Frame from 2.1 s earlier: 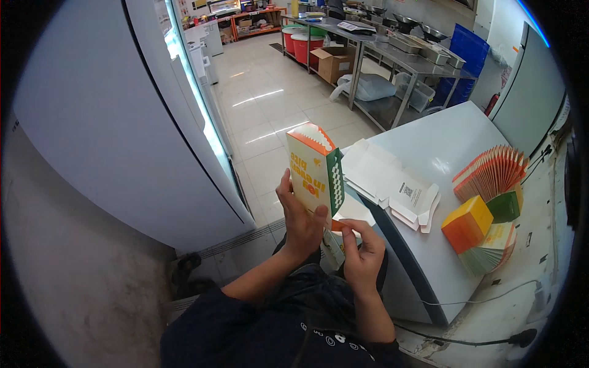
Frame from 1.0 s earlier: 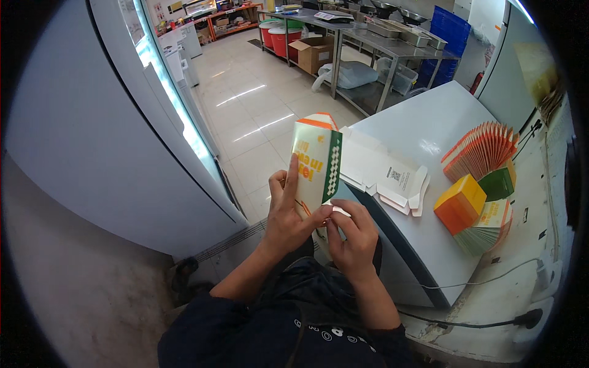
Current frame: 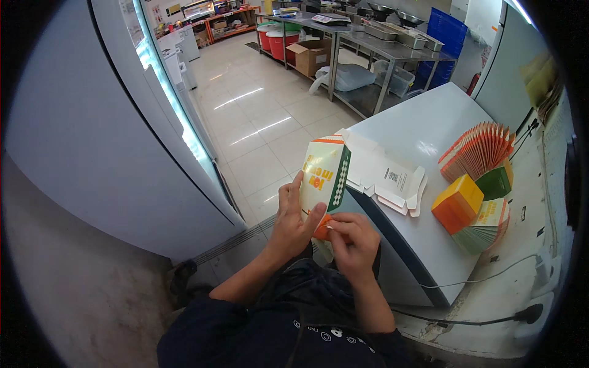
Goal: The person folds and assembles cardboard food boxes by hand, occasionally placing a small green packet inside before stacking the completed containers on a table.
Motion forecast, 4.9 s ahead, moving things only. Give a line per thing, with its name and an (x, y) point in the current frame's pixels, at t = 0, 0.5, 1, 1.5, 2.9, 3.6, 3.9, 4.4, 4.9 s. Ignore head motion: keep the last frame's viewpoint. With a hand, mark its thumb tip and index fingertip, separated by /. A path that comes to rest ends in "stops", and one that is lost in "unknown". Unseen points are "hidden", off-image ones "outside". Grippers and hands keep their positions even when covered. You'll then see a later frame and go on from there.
printed cardboard food box with yellow and orange base: (323, 186) (326, 186) (329, 190) (326, 190) (314, 193) (316, 186) (321, 185) (326, 192) (313, 199)
left hand: (322, 205)/(302, 174) (326, 202)/(301, 171) (326, 203)/(305, 175) (319, 201)/(301, 174) (333, 230)/(284, 184) (329, 215)/(302, 170) (329, 217)/(306, 172) (321, 211)/(307, 178) (309, 213)/(300, 179)
right hand: (332, 229)/(332, 226) (334, 230)/(340, 228) (336, 229)/(341, 227) (335, 233)/(339, 228) (330, 232)/(322, 229) (332, 230)/(336, 224) (328, 229)/(332, 226) (328, 233)/(332, 228) (340, 227)/(342, 215)

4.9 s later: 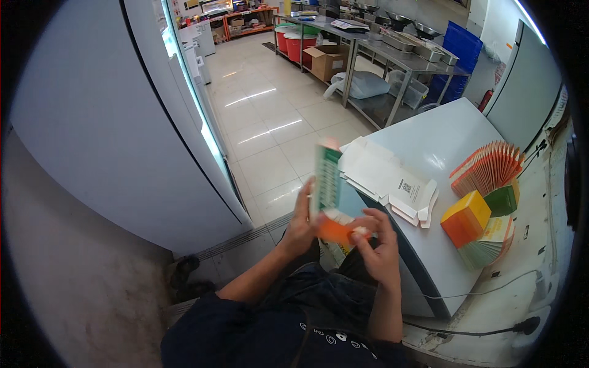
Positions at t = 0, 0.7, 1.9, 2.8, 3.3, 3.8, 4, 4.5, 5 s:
printed cardboard food box with yellow and orange base: (331, 204) (342, 232) (331, 228) (377, 201) (355, 234) (466, 196) (488, 212) (484, 217) (480, 223)
left hand: (326, 217)/(318, 183) (360, 233)/(364, 225) (349, 226)/(350, 217) (307, 204)/(320, 178) (350, 245)/(351, 212) (433, 195)/(431, 152) (475, 211)/(473, 182) (484, 224)/(475, 190) (469, 229)/(468, 199)
right hand: (357, 233)/(359, 222) (371, 228)/(379, 220) (357, 225)/(361, 216) (392, 218)/(384, 202) (377, 225)/(377, 206) (473, 209)/(482, 197) (499, 219)/(506, 219) (498, 229)/(515, 232) (501, 235)/(516, 227)

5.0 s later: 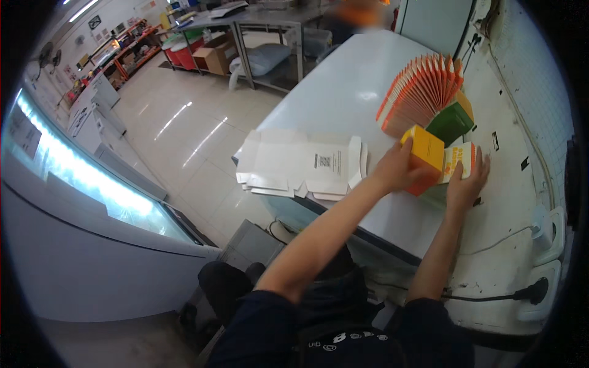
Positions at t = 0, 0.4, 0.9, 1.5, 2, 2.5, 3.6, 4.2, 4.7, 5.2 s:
printed cardboard food box with white interior: (302, 163) (302, 163) (302, 153) (300, 157) (264, 162) (207, 195) (220, 214) (216, 230) (233, 234) (201, 219)
left hand: (419, 172)/(404, 138) (267, 188)/(255, 170) (267, 176)/(247, 160) (267, 173)/(249, 163) (228, 167)/(207, 153) (194, 188)/(192, 192) (213, 194)/(215, 197) (199, 201)/(195, 202) (231, 205)/(221, 205) (174, 188)/(175, 194)
right hand: (463, 162)/(480, 147) (290, 187)/(288, 164) (282, 174)/(278, 167) (275, 165)/(275, 163) (266, 163)/(258, 153) (224, 210)/(222, 203) (234, 208)/(229, 200) (222, 225)/(212, 190) (236, 209)/(229, 200) (218, 218)/(214, 209)

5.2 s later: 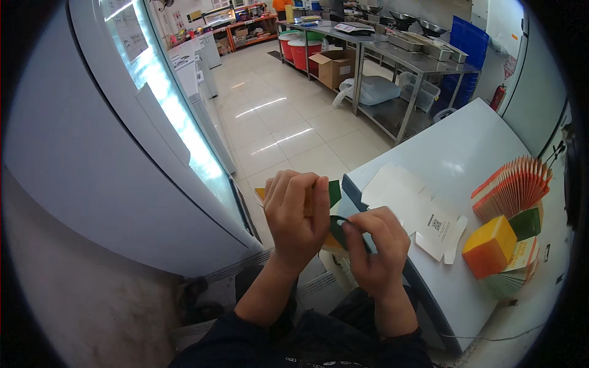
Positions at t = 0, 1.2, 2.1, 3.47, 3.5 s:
printed cardboard food box with white interior: (329, 223) (391, 137) (306, 195) (353, 240) (354, 248)
left hand: (318, 178)/(314, 184) (389, 230)/(386, 218) (342, 214)/(334, 187) (356, 200)/(361, 184) (350, 192)/(354, 171)
right hand: (346, 229)/(352, 220) (409, 189)/(401, 172) (370, 191)/(367, 186) (366, 204)/(363, 211) (361, 209)/(360, 213)

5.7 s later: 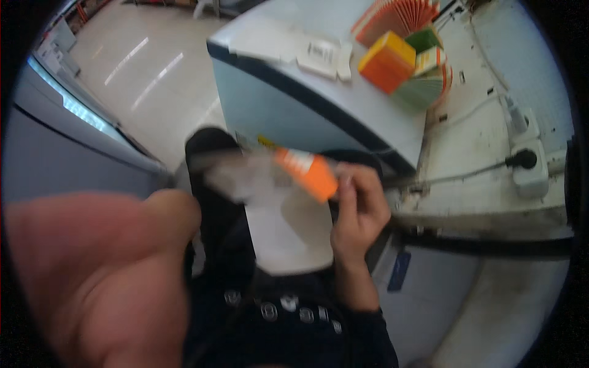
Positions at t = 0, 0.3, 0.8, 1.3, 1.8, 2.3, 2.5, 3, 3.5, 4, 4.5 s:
printed cardboard food box with white interior: (281, 201) (324, 175) (316, 162) (331, 153) (271, 102) (258, 103) (261, 103) (270, 98) (315, 151) (317, 195) (335, 169)
right hand: (350, 179)/(349, 173) (354, 201)/(361, 190) (333, 174)/(342, 159) (333, 170)/(345, 155) (390, 275)/(407, 275) (395, 281)/(406, 288) (392, 283)/(404, 289) (393, 284)/(407, 289) (352, 229)/(376, 212) (301, 198)/(294, 190) (331, 165)/(329, 155)

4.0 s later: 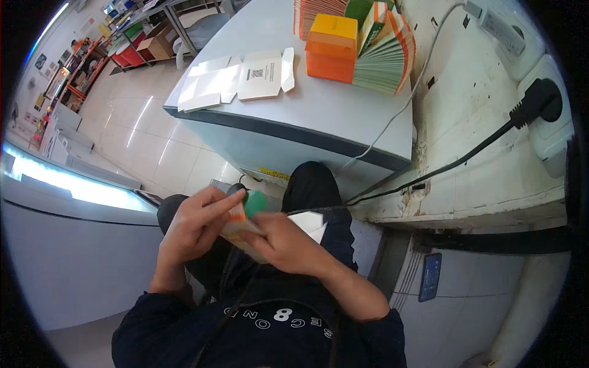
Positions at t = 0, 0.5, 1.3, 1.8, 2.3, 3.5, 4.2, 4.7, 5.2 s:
printed cardboard food box with white interior: (260, 228) (262, 199) (257, 159) (261, 152) (257, 85) (220, 85) (227, 84) (220, 73) (195, 71)
left hand: (226, 214)/(236, 188) (246, 185)/(239, 181) (245, 126)/(241, 129) (248, 124)/(251, 132) (268, 140)/(223, 74) (223, 104)/(210, 72) (230, 110)/(212, 71) (227, 111)/(193, 75) (219, 98)/(177, 80)
right hand: (242, 236)/(242, 226) (259, 194)/(255, 184) (254, 131)/(259, 124) (260, 128)/(263, 123) (259, 120)/(260, 92) (249, 103)/(248, 92) (256, 109)/(254, 93) (262, 96)/(260, 94) (245, 123)/(249, 105)

